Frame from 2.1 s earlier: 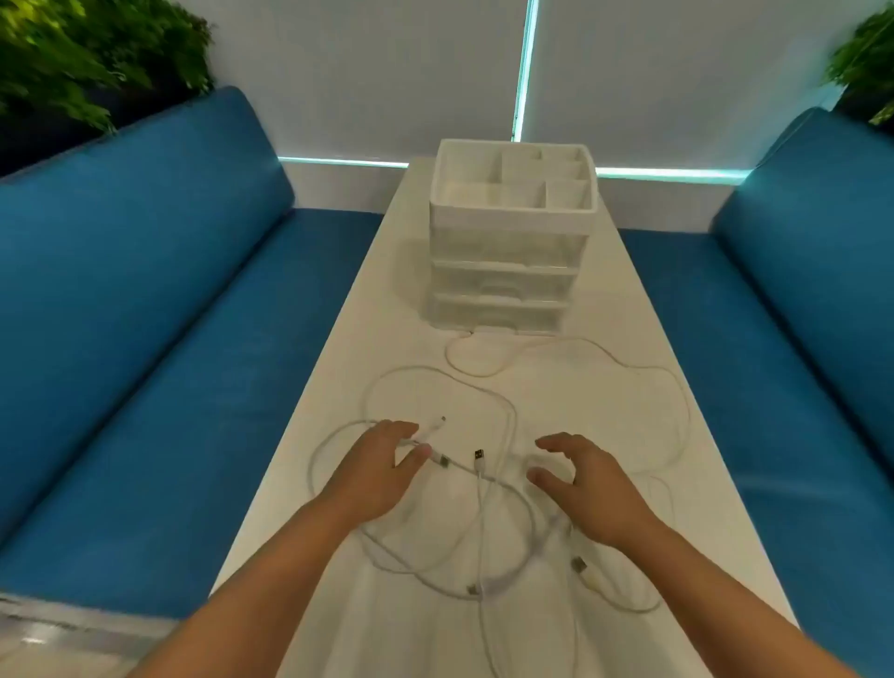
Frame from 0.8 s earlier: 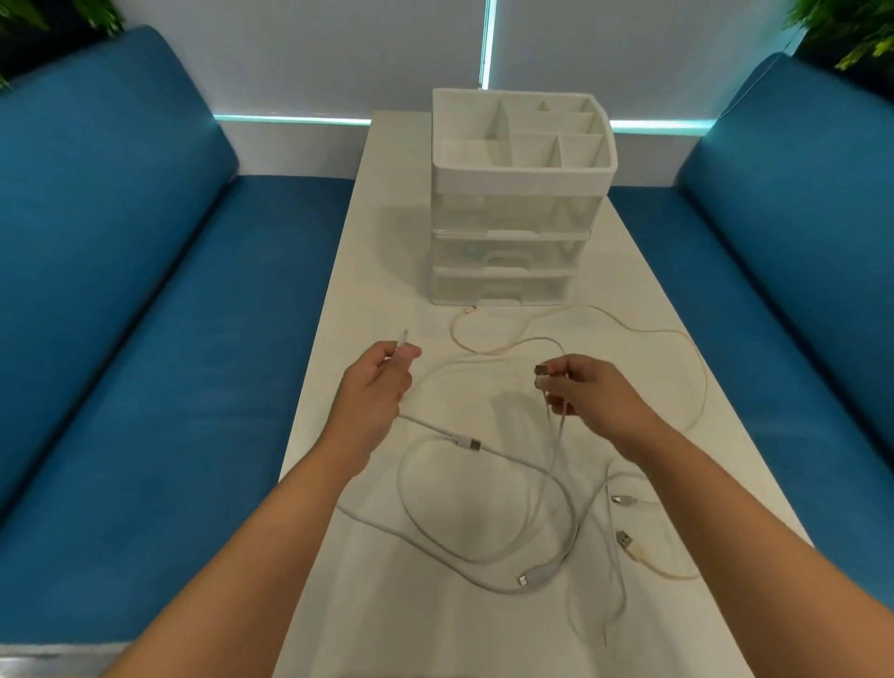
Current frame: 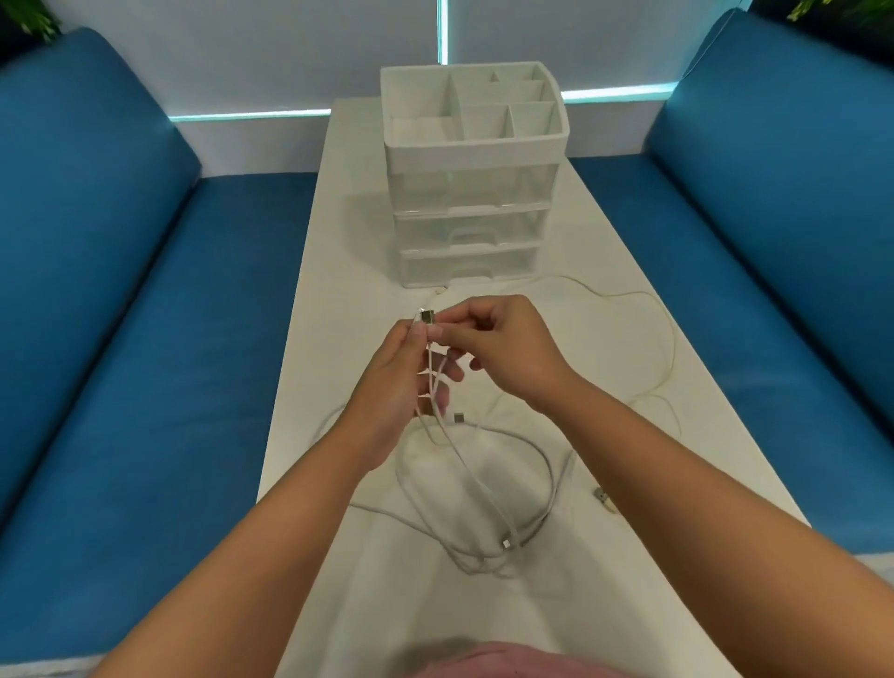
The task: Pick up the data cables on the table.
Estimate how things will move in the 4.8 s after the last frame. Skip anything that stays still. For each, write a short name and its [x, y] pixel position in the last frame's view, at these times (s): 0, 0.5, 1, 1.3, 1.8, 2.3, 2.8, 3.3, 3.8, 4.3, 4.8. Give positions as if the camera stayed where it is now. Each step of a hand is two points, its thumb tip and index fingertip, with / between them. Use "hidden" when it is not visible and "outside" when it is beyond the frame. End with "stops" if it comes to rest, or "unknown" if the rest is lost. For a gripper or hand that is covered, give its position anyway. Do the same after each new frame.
bunch of white data cables: [454, 454] [428, 466] [426, 456] [417, 425] [438, 416] [439, 408] [445, 419] [445, 416] [429, 406] [421, 432] [397, 423]
left hand: [419, 319]/[448, 334] [370, 337]/[380, 352] [349, 341]/[360, 358] [333, 316]/[357, 330] [365, 292]/[377, 305] [331, 268]/[349, 273] [391, 300]/[418, 312] [451, 344]/[439, 302] [375, 288]/[405, 289] [365, 271]/[363, 310] [324, 276]/[331, 310]
right hand: [433, 328]/[433, 326] [468, 400]/[458, 393] [470, 384]/[461, 381] [509, 294]/[510, 299] [513, 212]/[515, 210] [568, 193]/[569, 202] [511, 247]/[496, 243] [520, 227]/[513, 208] [517, 267]/[499, 241] [499, 364]/[523, 329] [521, 400]/[531, 404]

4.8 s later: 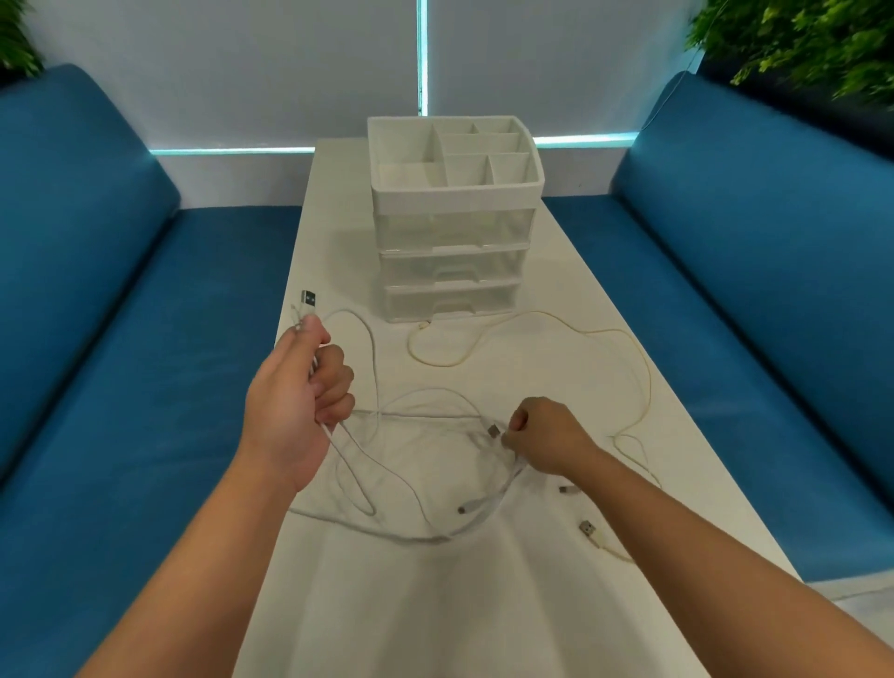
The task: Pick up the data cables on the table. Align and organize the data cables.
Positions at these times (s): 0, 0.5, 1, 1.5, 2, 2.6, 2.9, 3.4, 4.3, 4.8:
bunch of white data cables: [384, 461] [377, 441] [402, 442] [446, 476] [409, 484] [415, 478] [418, 456] [432, 461] [444, 434] [450, 434]
left hand: [315, 317]/[321, 350] [328, 326]/[361, 336] [393, 336]/[425, 344] [439, 366]/[451, 378] [375, 361]/[400, 373] [382, 362]/[405, 367] [409, 358]/[431, 352] [411, 346]/[436, 345] [431, 352]/[454, 355] [425, 355]/[453, 341]
right hand: [505, 434]/[514, 439] [535, 327]/[528, 319] [487, 328]/[502, 339] [423, 442]/[430, 438] [436, 364]/[434, 367] [437, 371]/[443, 375] [456, 343]/[440, 345] [435, 420]/[420, 424] [438, 417]/[425, 422] [432, 375]/[414, 377]

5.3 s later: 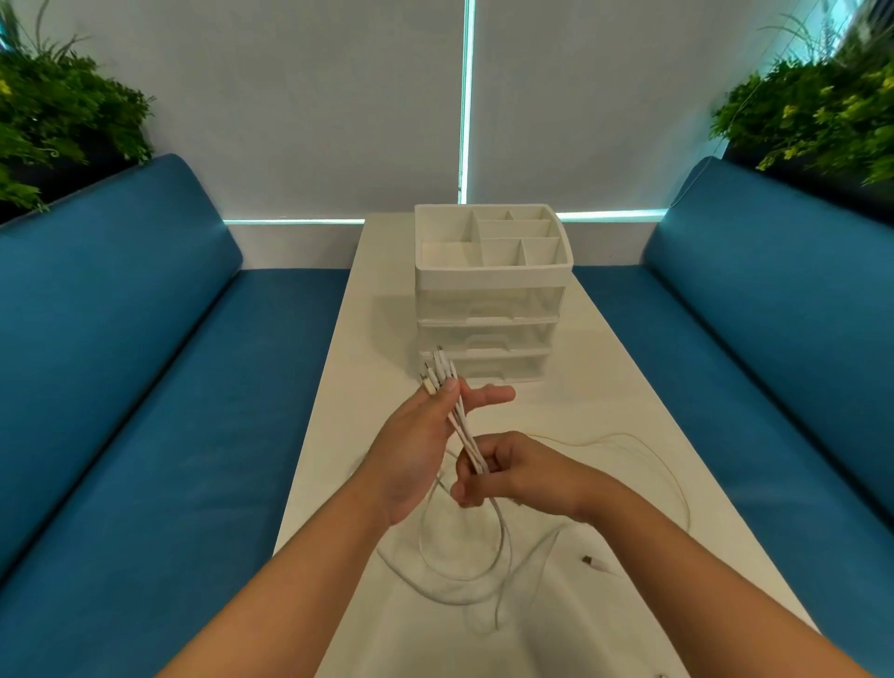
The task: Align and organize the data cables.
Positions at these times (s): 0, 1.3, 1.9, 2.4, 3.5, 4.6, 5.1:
bunch of white data cables: [478, 468] [442, 494] [439, 464] [440, 476] [438, 467] stops
left hand: [455, 379]/[488, 398] [396, 347]/[423, 357] [332, 355]/[353, 374] [349, 373]/[380, 374] [361, 365]/[392, 359] [373, 364]/[404, 358] [378, 357]/[408, 351]
right hand: [458, 488]/[462, 491] [445, 460]/[437, 470] [499, 350]/[478, 363] [516, 378]/[503, 395] [481, 392]/[477, 377] [459, 349]/[445, 342] [452, 398]/[453, 380]

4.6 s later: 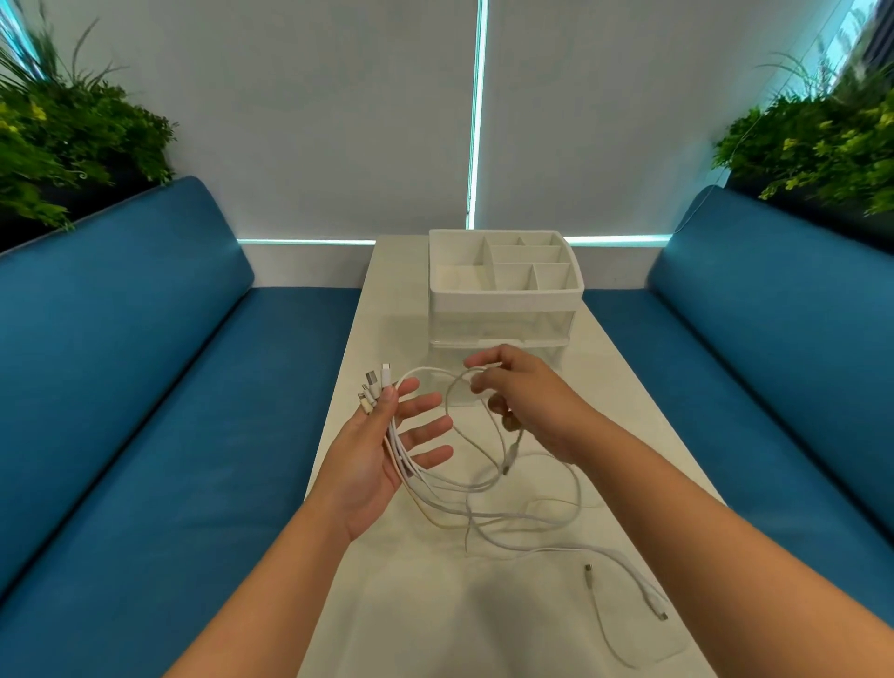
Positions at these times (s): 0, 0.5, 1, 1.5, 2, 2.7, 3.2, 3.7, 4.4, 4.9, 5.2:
bunch of white data cables: [461, 489] [457, 491] [458, 502] [454, 496] [447, 489] [450, 513] [461, 507] [461, 507] [468, 482] [474, 489] [477, 484]
left hand: [392, 385]/[421, 380] [397, 378]/[426, 373] [386, 386]/[417, 380] [377, 385]/[407, 375] [341, 371]/[369, 362] [406, 387]/[432, 377] [400, 388]/[423, 404] [422, 349]/[428, 395] [434, 342]/[443, 340] [417, 329]/[440, 345] [359, 311]/[388, 357]
right hand: [476, 372]/[462, 364] [468, 420]/[468, 402] [481, 473]/[525, 469] [467, 459]/[491, 450] [516, 420]/[502, 423] [426, 447]/[436, 394] [540, 410]/[524, 406] [422, 464]/[422, 409] [461, 441]/[454, 479] [456, 454]/[457, 489] [468, 475]/[478, 506]

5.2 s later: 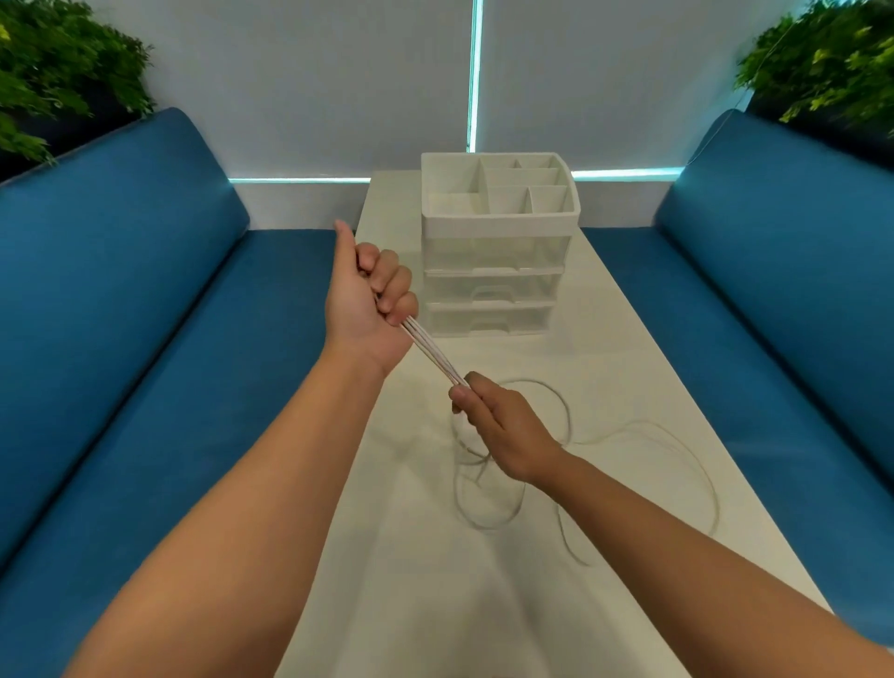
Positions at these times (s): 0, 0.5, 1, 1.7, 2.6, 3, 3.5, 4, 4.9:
bunch of white data cables: [464, 391] [473, 406] [463, 393] [482, 434] [486, 428] [491, 439] [465, 388] [463, 378] [472, 388]
left hand: [344, 223]/[373, 266] [320, 249]/[356, 274] [296, 249]/[335, 283] [409, 271]/[421, 263] [428, 307]/[466, 313] [457, 314]/[484, 327] [398, 264]/[421, 241] [361, 265]/[392, 253] [340, 252]/[378, 254]
right hand: [456, 385]/[466, 415] [453, 418]/[471, 411] [469, 397]/[467, 411] [417, 349]/[423, 374] [448, 339]/[430, 371] [449, 355]/[432, 399] [451, 338]/[496, 398] [464, 376]/[474, 398] [471, 398]/[493, 421]

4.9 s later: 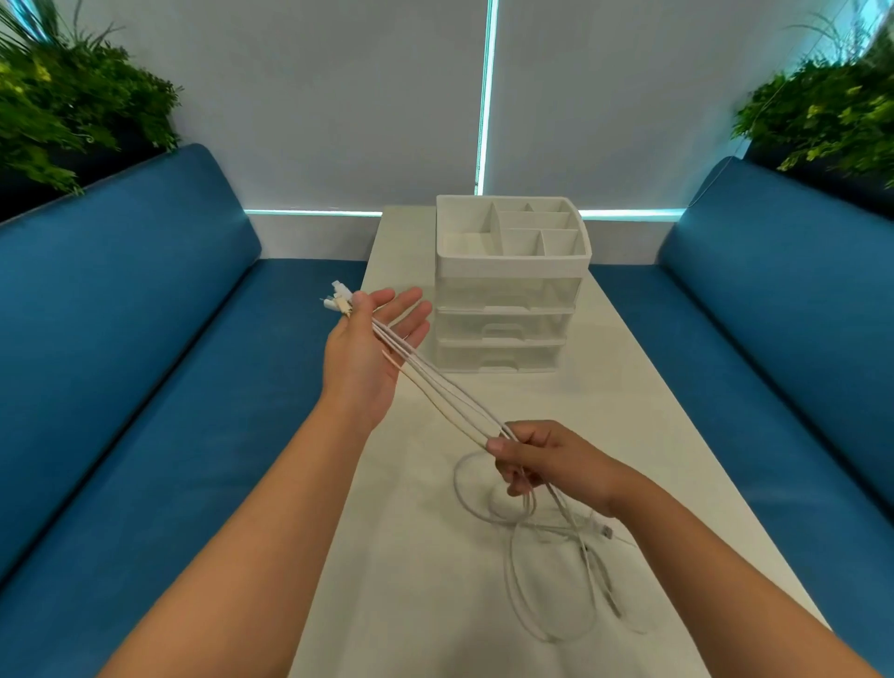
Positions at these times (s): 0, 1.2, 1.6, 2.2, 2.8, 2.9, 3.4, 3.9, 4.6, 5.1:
bunch of white data cables: [489, 433] [493, 415] [504, 412] [505, 414] [501, 400] [498, 402] [500, 412] [511, 383] [499, 395] [545, 401]
left hand: [361, 294]/[397, 296] [359, 287]/[392, 274] [364, 293]/[378, 278] [368, 285]/[404, 287] [370, 274]/[393, 271] [354, 265]/[377, 267] [356, 276]/[366, 288] [418, 264]/[451, 279] [325, 304]/[333, 297] [432, 314]/[452, 315]
right hand: [487, 443]/[510, 468] [510, 417]/[508, 432] [522, 415]/[531, 449] [520, 418]/[557, 453] [511, 407]/[505, 435] [513, 406]/[508, 439] [514, 417]/[552, 451] [521, 389]/[530, 423] [524, 393]/[515, 408] [524, 334]/[523, 367]

